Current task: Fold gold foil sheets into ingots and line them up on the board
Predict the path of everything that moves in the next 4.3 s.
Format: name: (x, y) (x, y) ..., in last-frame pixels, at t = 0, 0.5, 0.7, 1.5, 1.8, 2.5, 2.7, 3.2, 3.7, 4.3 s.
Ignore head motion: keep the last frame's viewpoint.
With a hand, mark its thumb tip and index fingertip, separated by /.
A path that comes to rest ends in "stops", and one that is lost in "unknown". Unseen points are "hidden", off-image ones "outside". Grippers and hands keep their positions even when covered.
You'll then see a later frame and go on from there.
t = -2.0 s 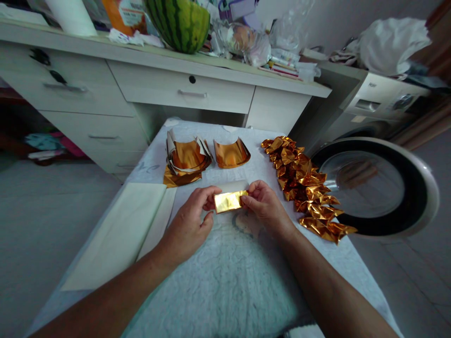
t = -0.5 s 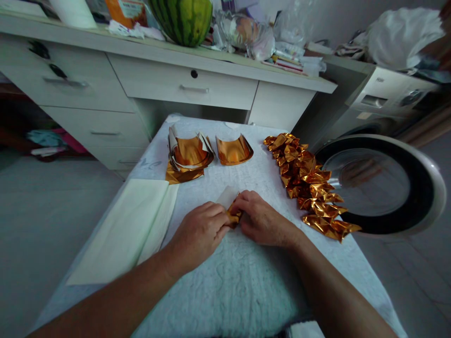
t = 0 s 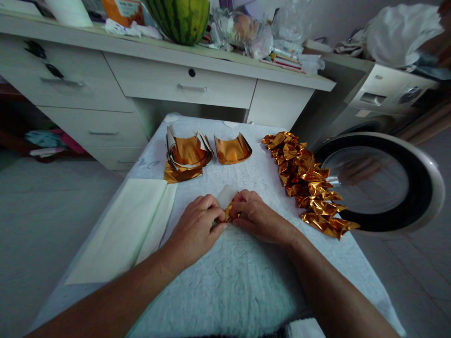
left hand: (223, 223)/(223, 225) (220, 220)/(220, 226) (220, 217)/(220, 225) (219, 216)/(219, 225) (219, 216)/(219, 225) (216, 218)/(219, 219) (216, 218)/(227, 210) (216, 219)/(228, 212) (216, 219)/(227, 213) (210, 220)/(229, 213)
right hand: (235, 221)/(232, 222) (234, 216)/(236, 221) (232, 214)/(235, 220) (233, 211)/(235, 218) (231, 212)/(235, 218) (231, 213)/(234, 217) (232, 213)/(233, 214) (225, 216)/(232, 211) (235, 214)/(230, 201) (241, 214)/(229, 200)

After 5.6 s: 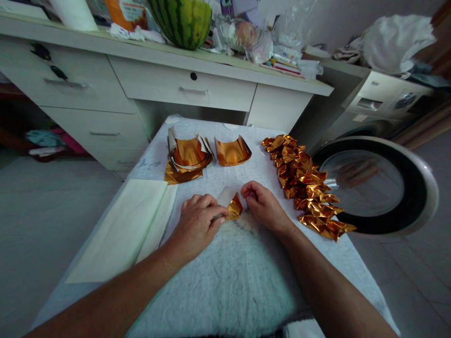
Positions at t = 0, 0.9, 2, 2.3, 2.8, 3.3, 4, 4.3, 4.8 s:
gold foil sheet: (230, 204) (228, 198) (224, 194) (223, 195) (222, 195) (222, 202) stops
left hand: (220, 217)/(227, 216) (220, 212)/(214, 181) (211, 194)/(202, 189) (209, 194)/(209, 190) (218, 203)/(214, 178) (216, 202)/(223, 189) (214, 208)/(229, 200) (214, 208)/(224, 201) (211, 216)/(215, 217)
right hand: (249, 199)/(241, 195) (239, 198)/(241, 193) (232, 207)/(236, 203) (231, 208)/(234, 205) (229, 214)/(233, 191) (247, 214)/(228, 201) (225, 224)/(223, 230) (226, 221)/(223, 224) (225, 218)/(225, 221)

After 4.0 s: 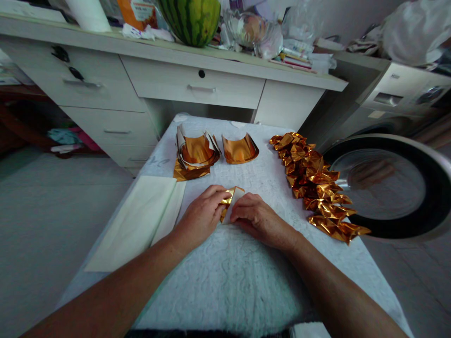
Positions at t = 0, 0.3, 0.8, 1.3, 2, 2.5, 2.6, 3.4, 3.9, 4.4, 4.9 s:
left hand: (222, 205)/(237, 198) (222, 205)/(232, 199) (218, 214)/(223, 214) (219, 216)/(223, 218) (220, 215)/(223, 219) (220, 215)/(223, 220) (222, 214)/(224, 219) (223, 215)/(224, 219) stops
right hand: (233, 222)/(230, 228) (233, 219)/(231, 222) (232, 216)/(232, 218) (232, 213)/(233, 217) (232, 211)/(232, 215) stops

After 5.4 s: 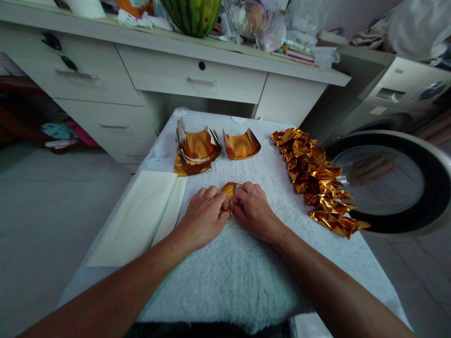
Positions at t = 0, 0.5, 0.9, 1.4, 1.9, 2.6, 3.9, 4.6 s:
gold foil sheet: (230, 194) (230, 194) (232, 196) (233, 197) (229, 202) (234, 199) (231, 205) (232, 204)
left hand: (226, 211)/(225, 212) (226, 212)/(225, 213) (225, 212)/(226, 212) (226, 213)/(227, 213) (224, 211)/(217, 197) (224, 208)/(226, 196) (220, 198)/(227, 193) (216, 207)/(225, 212)
right hand: (233, 205)/(233, 206) (232, 207)/(234, 207) (237, 206)/(239, 194) (243, 195)/(237, 181) (238, 190)/(238, 193) (243, 193)/(245, 196) (241, 206)/(239, 208) (244, 228)/(239, 215)

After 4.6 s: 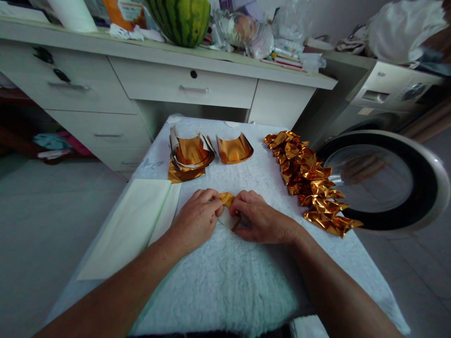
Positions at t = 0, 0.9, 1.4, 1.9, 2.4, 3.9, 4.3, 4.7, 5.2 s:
left hand: (210, 212)/(219, 217) (221, 222)/(224, 223) (226, 222)/(227, 224) (225, 216)/(225, 219) (225, 216)/(225, 220) (224, 216)/(225, 219) (224, 216)/(224, 217) (224, 215)/(226, 215) (224, 218)/(228, 215)
right hand: (239, 232)/(233, 220) (238, 225)/(239, 218) (239, 220)/(237, 223) (237, 217)/(238, 215) stops

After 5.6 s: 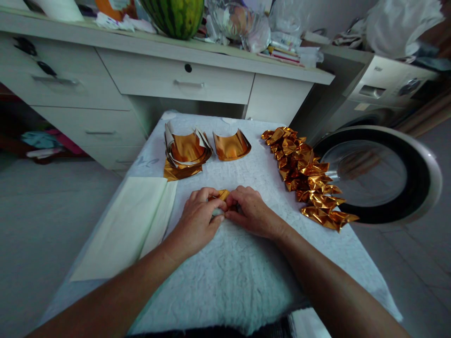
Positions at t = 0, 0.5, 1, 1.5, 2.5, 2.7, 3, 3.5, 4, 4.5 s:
left hand: (220, 215)/(226, 211) (217, 214)/(226, 212) (216, 217)/(225, 213) (207, 213)/(215, 210) (220, 220)/(223, 212) (218, 211)/(224, 207) (221, 208)/(225, 211) (218, 210)/(221, 214) (217, 209)/(222, 211) (219, 207)/(220, 210)
right hand: (226, 212)/(229, 211) (234, 212)/(229, 212) (235, 217)/(230, 213) (234, 214)/(232, 217) (247, 207)/(238, 209) (247, 209)/(238, 210) (237, 209)/(234, 209) stops

